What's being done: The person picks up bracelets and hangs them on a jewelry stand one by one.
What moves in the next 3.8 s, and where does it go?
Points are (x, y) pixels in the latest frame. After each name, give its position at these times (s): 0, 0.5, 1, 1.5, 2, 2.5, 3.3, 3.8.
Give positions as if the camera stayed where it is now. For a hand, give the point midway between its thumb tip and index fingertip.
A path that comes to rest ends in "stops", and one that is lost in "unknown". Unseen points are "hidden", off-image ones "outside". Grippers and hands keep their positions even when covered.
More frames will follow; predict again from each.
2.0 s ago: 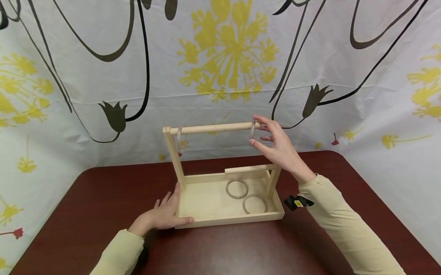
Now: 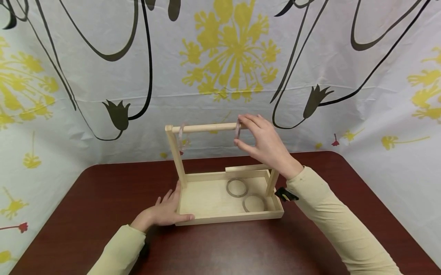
translucent pale pink bangle: (238, 131) (231, 131) (224, 133) (217, 133) (210, 133) stops
right hand: (240, 129) (234, 130) (226, 130) (218, 131) (211, 132) (210, 133) (235, 151) (259, 158)

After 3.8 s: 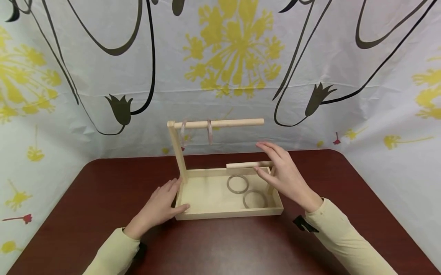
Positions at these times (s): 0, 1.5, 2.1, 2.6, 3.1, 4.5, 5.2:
translucent grayish pink bangle: (238, 183) (238, 183) (238, 183) (238, 184) (231, 190) (222, 190) (216, 180)
left hand: (190, 191) (236, 183) (246, 185) (244, 184) (237, 189) (228, 188) (222, 178)
right hand: (260, 156) (278, 183) (274, 189) stops

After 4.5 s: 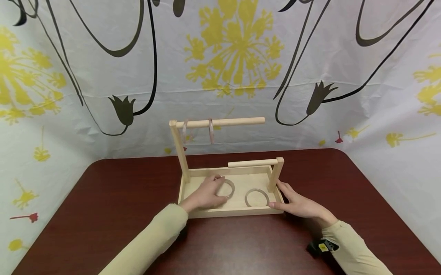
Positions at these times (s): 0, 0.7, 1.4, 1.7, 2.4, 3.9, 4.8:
translucent grayish pink bangle: (224, 189) (217, 178) (220, 170) (227, 168) (237, 168) (246, 167) (254, 167)
left hand: (230, 188) (224, 177) (224, 169) (231, 166) (242, 166) (251, 165) (259, 166)

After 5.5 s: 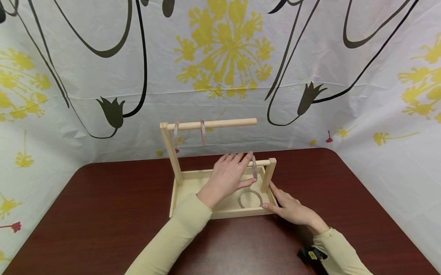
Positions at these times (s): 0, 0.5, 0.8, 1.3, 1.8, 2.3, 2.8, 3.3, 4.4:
translucent grayish pink bangle: (250, 199) (250, 199) (250, 199) (250, 199) (250, 199) (250, 199) (250, 199) (250, 199) (239, 197)
left hand: (259, 166) (258, 166) (255, 165) (239, 164) (226, 168) (232, 185) (242, 196) (251, 197) (244, 196)

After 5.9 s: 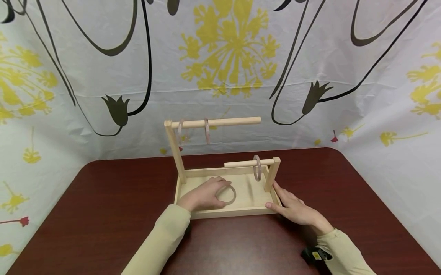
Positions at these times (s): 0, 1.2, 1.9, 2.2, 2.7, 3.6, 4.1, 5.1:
translucent grayish pink bangle: (225, 195) (214, 180) (210, 174) (209, 171) (215, 169) (230, 169) (236, 169) (241, 169)
left hand: (232, 194) (223, 179) (217, 172) (216, 169) (221, 168) (235, 167) (241, 166) (246, 165)

